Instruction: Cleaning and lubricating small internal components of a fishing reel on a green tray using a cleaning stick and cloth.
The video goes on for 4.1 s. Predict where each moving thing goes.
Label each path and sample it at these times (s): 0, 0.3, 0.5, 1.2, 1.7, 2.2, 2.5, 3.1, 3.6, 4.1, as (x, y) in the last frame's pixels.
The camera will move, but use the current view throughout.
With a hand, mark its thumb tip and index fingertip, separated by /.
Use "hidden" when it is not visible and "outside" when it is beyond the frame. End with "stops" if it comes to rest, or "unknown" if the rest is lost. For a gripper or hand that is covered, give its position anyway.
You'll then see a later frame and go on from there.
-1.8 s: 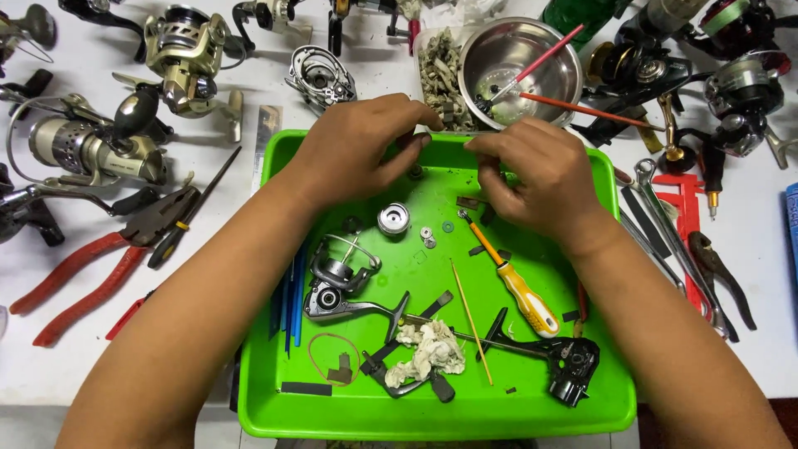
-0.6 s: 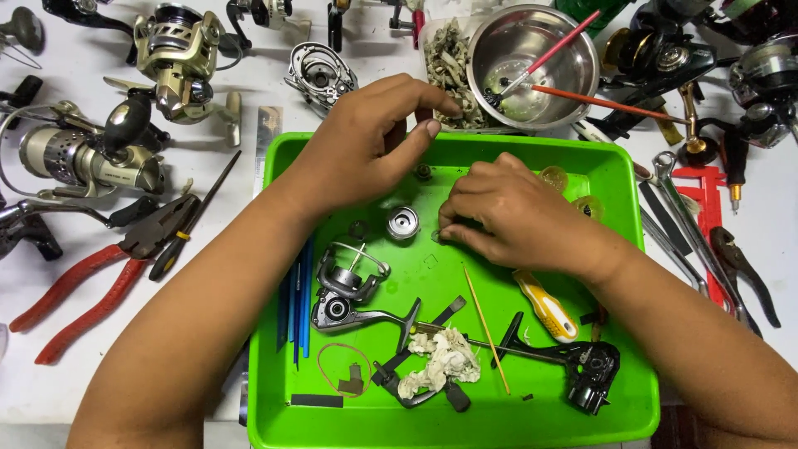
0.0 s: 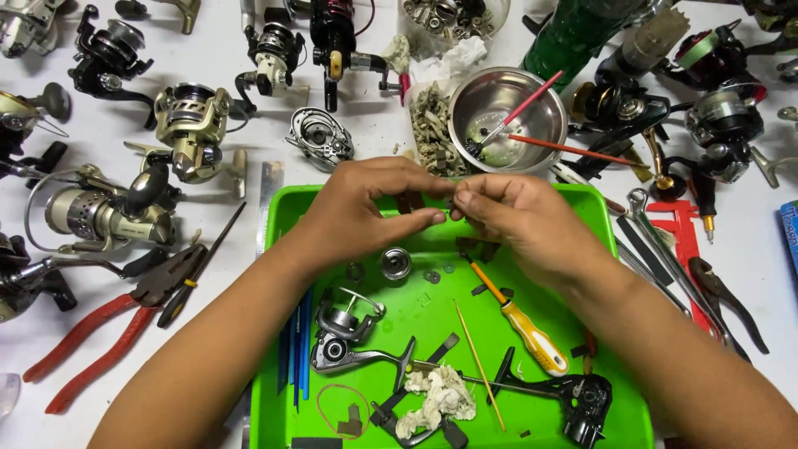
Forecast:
small round metal bearing: (451, 201) (445, 205) (443, 210) (446, 212) (445, 208) (445, 211) (446, 212) (447, 215) (457, 212) (470, 208)
left hand: (441, 216)/(454, 186) (442, 215)/(449, 195) (440, 218)/(449, 202) (442, 218)/(450, 209) (440, 216)/(449, 196) (440, 219)/(447, 198) (440, 222)/(449, 211) (438, 220)/(445, 211) (434, 220)/(441, 195) (425, 207)/(435, 193)
right hand: (460, 204)/(443, 196) (450, 212)/(444, 198) (447, 222)/(443, 204) (452, 218)/(448, 203) (452, 214)/(454, 200) (451, 217)/(450, 200) (452, 221)/(451, 204) (453, 221)/(448, 201) (466, 214)/(458, 200) (481, 208)/(467, 195)

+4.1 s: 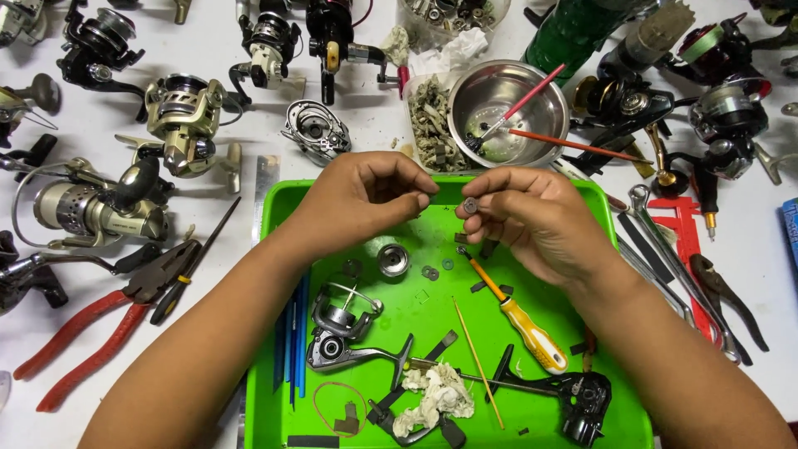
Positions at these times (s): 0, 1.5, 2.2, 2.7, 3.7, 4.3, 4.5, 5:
dark grey-green washer: (448, 264) (448, 264) (424, 268) (443, 260) (445, 263) (470, 162) (478, 129) (472, 140)
left hand: (423, 203)/(434, 188) (437, 232)/(457, 213) (407, 156)/(424, 150) (407, 160)/(424, 153) (406, 158)/(423, 154) (405, 157)/(419, 156) stops
right hand: (481, 205)/(467, 190) (460, 282)/(449, 280) (441, 280)/(429, 261) (455, 286)/(457, 280) (451, 274)/(439, 253) (461, 233)/(452, 219) (494, 141)/(485, 128) (506, 152)/(492, 156)

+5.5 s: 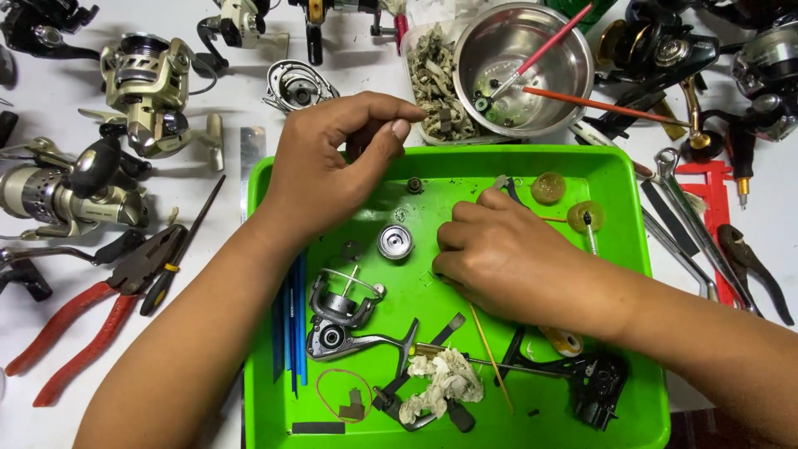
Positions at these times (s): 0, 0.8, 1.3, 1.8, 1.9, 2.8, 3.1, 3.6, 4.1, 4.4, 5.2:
orange-handled paintbrush: (596, 105) (596, 105) (596, 105) (596, 105) (596, 105) (596, 105) (596, 105) (596, 105) (653, 38) (629, 7) outside
small round metal bearing: hidden hidden hidden hidden hidden hidden (517, 35) (507, 19) (509, 39) (513, 29) (510, 10)
thin silver washer: (474, 207) (541, 83) hidden hidden hidden hidden hidden hidden hidden hidden hidden
left hand: (404, 126)/(420, 121) (399, 118)/(415, 100) (375, 86)/(387, 49) (501, 27)/(521, 26) (494, 32)/(509, 34) outside (494, 42)/(518, 10) (506, 30)/(510, 19) (507, 53)/(512, 36) (514, 40)/(510, 32) (509, 22)/(509, 10)
right hand: (449, 271)/(465, 272) (550, 76)/(550, 66) (589, 72)/(550, 31) (573, 75)/(553, 68) (557, 82)/(556, 72) (500, 56)/(504, 60) (534, 28)/(528, 36) (590, 63)/(588, 41) (643, 68)/(634, 57) (554, 37)/(560, 26) (619, 3)/outside

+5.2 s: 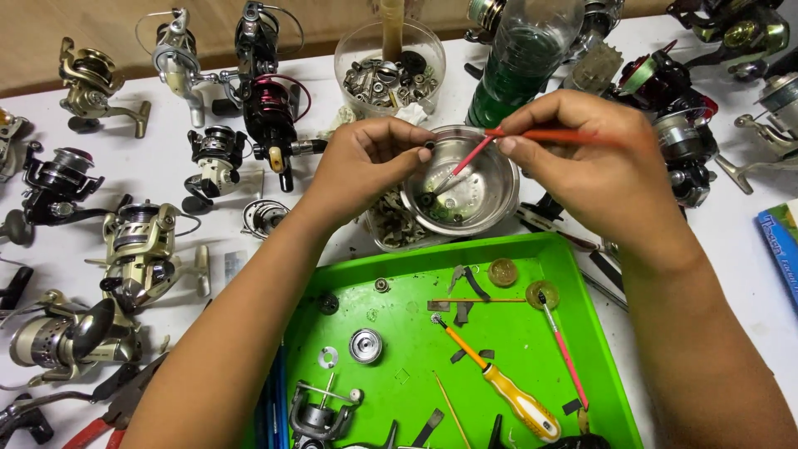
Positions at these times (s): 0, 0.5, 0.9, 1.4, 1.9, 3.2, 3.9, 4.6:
orange-handled paintbrush: (561, 136) (588, 136) (584, 143) (594, 142) (602, 156) (587, 157) (572, 151) (576, 156)
small round metal bearing: (429, 146) (438, 155) (439, 156) (441, 154) (441, 155) (446, 162) stops
left hand: (429, 155)/(430, 144) (439, 169)/(431, 152) (439, 170)/(441, 148) (433, 167)/(437, 145) (433, 166)/(438, 148) (439, 170)/(447, 155) (439, 166)/(449, 150) (437, 160)/(453, 156)
right hand: (502, 144)/(505, 131) (496, 152)/(504, 144) (494, 155)/(499, 147) (513, 145)/(523, 137) (501, 157)/(511, 150) (484, 164)/(502, 151) (477, 159)/(490, 149) (485, 164)/(487, 160)

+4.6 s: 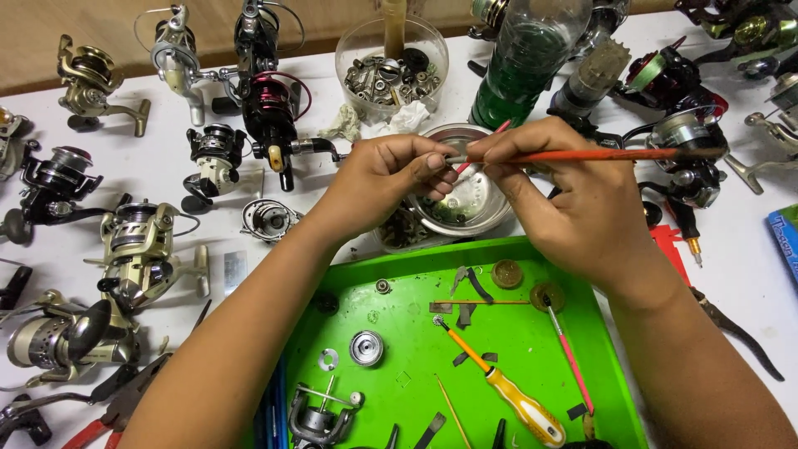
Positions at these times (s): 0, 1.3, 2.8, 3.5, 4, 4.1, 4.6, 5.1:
orange-handled paintbrush: (586, 155) (582, 129) (625, 87) (570, 110) (478, 166) (478, 166) (594, 103) (586, 121)
small round metal bearing: (445, 162) (442, 150) (445, 152) (443, 153) (443, 156) (441, 156) (438, 155) (440, 147)
left hand: (440, 159)/(456, 155) (433, 161)/(437, 144) (437, 161)/(447, 140) (441, 165)/(442, 151) (441, 170)/(441, 148) (439, 170)/(439, 149) (442, 168)/(434, 151) (435, 154)/(443, 138)
right hand: (488, 163)/(491, 159) (478, 151)/(475, 137) (518, 113)/(530, 90) (504, 155)/(494, 149) (459, 190)/(451, 184) (460, 186)/(452, 181) (493, 136)/(499, 128) (486, 136)/(497, 132)

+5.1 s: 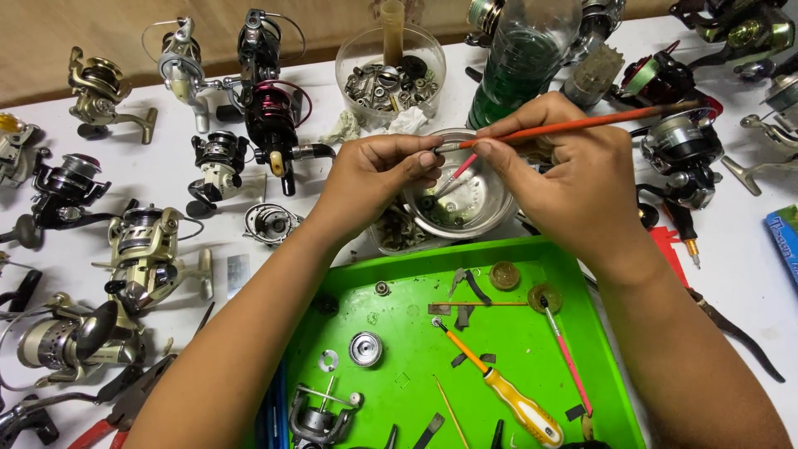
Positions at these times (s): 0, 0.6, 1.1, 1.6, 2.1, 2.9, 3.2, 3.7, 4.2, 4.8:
orange-handled paintbrush: (574, 123) (574, 121) (575, 112) (568, 100) (558, 138) (571, 94) (557, 144) (567, 119) (565, 120) (583, 89)
left hand: (430, 158)/(439, 142) (433, 158)/(440, 162) (434, 161)/(439, 153) (439, 170)/(439, 152) (432, 162)/(438, 144) (432, 163)/(444, 148) (432, 164)/(441, 144) (431, 165)/(431, 148) (439, 175)/(434, 157) (443, 172)/(442, 152)
right hand: (478, 139)/(488, 135) (493, 150)/(488, 140) (487, 142)/(495, 131) (478, 134)/(495, 131) (475, 148)/(481, 141) (488, 141)/(483, 107) (463, 157)/(481, 142) (481, 146)/(478, 122) (482, 159)/(482, 114) (495, 128)/(506, 117)

